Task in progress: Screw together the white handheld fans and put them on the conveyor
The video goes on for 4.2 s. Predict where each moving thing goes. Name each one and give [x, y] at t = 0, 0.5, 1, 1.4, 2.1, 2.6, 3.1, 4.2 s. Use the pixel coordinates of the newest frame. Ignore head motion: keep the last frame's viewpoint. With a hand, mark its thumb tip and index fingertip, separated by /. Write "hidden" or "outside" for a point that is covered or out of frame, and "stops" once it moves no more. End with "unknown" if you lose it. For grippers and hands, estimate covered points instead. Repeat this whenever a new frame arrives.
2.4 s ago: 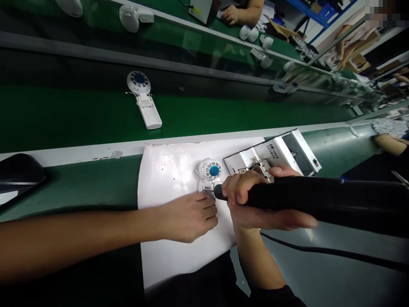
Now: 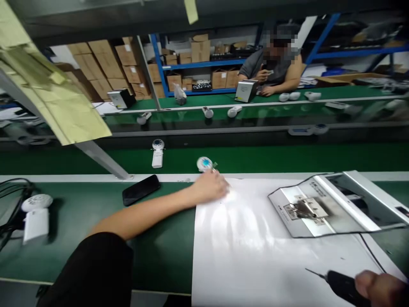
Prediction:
black electric screwdriver: hidden hidden outside outside [290, 182] [295, 178] [359, 197] [316, 191]
white handheld fan: [207, 168] [174, 151] stops
white handheld fan: [158, 153] [147, 155] [200, 161] [259, 213] [261, 215] [257, 213] stops
left hand: [225, 190]/[219, 188] [161, 163]/[158, 157] [209, 195]/[207, 196] [261, 262]/[255, 256] [265, 264]/[259, 259] [263, 263]/[257, 260] [265, 263]/[256, 260] [263, 268]/[256, 259]

